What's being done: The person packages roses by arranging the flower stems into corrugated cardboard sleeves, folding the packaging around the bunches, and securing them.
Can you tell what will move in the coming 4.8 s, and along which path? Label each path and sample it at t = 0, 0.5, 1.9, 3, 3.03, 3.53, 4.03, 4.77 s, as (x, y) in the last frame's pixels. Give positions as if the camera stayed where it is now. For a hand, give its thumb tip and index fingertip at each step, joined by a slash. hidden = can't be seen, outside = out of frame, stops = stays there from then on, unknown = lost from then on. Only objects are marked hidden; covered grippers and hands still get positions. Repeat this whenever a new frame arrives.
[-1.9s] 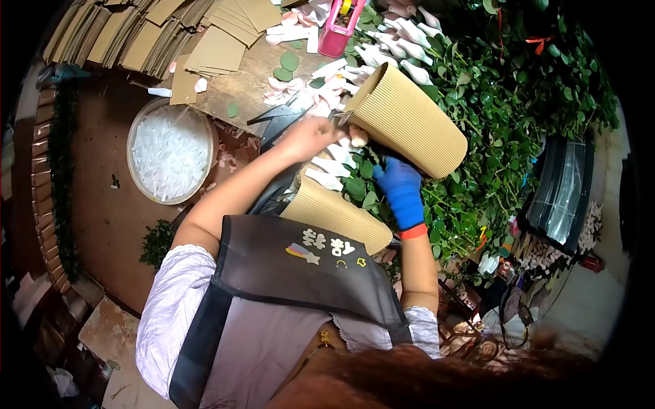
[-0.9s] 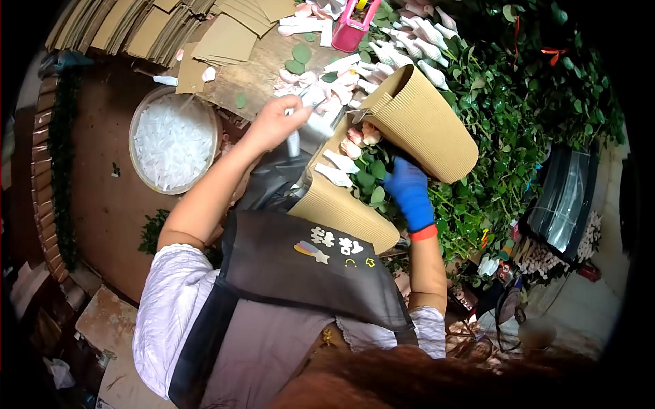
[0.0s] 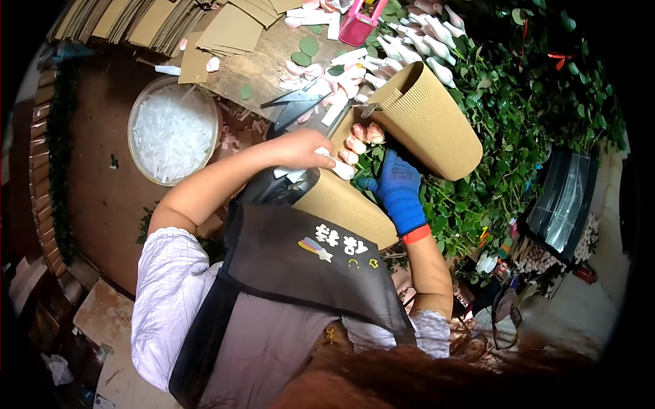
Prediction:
corrugated cardboard wrap: (394, 156) (394, 156) (394, 156) (394, 156) (394, 156) (394, 156) (394, 156) (420, 145)
bunch of pale pink roses: (368, 161) (366, 158) (369, 160) (356, 154) stops
left hand: (331, 164)/(323, 155) (234, 131)/(223, 115) (311, 115)/(309, 99) (348, 168)/(347, 122) (350, 166)/(348, 121) (354, 156)/(347, 136) (359, 147)/(355, 121) (360, 145)/(359, 124)
right hand: (361, 184)/(392, 150) (379, 152)/(391, 140) (383, 186)/(387, 169) (358, 173)/(364, 168) (360, 174)/(366, 168) (369, 164)/(373, 157) (368, 157)/(376, 149) (448, 171)/(450, 153)

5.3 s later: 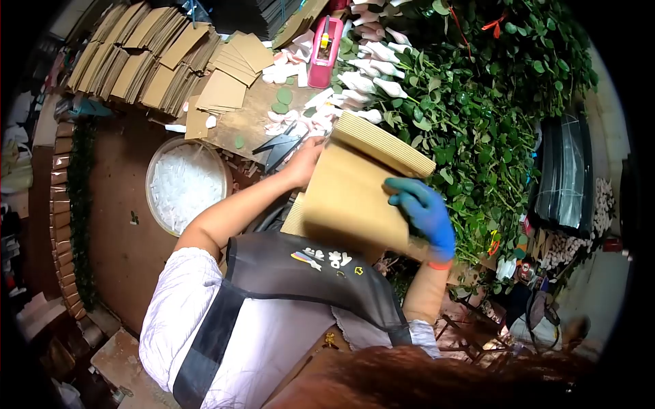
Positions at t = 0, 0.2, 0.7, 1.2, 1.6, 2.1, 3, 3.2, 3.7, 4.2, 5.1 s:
corrugated cardboard wrap: (360, 189) (354, 204) (356, 193) (346, 172) (347, 173) (361, 180) (360, 185) (358, 187) (364, 186) (362, 190) (370, 183)
flat cardboard square: hidden hidden hidden hidden hidden (248, 62) (342, 177) (342, 174) (344, 178) (345, 175) (347, 174)
left hand: (334, 164)/(336, 147) (314, 163)/(309, 156) (337, 203)/(364, 178) (317, 167)/(327, 151) (257, 88)/(257, 43) (271, 78)/(268, 60) (343, 166)/(328, 160) (338, 166)/(329, 156) (332, 188)/(335, 181) (332, 189)/(339, 183) (329, 203)/(348, 181)
right hand: (402, 203)/(396, 184) (360, 208)/(367, 176) (337, 233)/(334, 205) (340, 194)/(339, 185) (338, 197)/(338, 184) (338, 198)/(339, 182) (351, 197)/(349, 184) (353, 186)/(353, 194) (367, 185)/(371, 183) (473, 135)/(471, 120) (361, 228)/(358, 210)

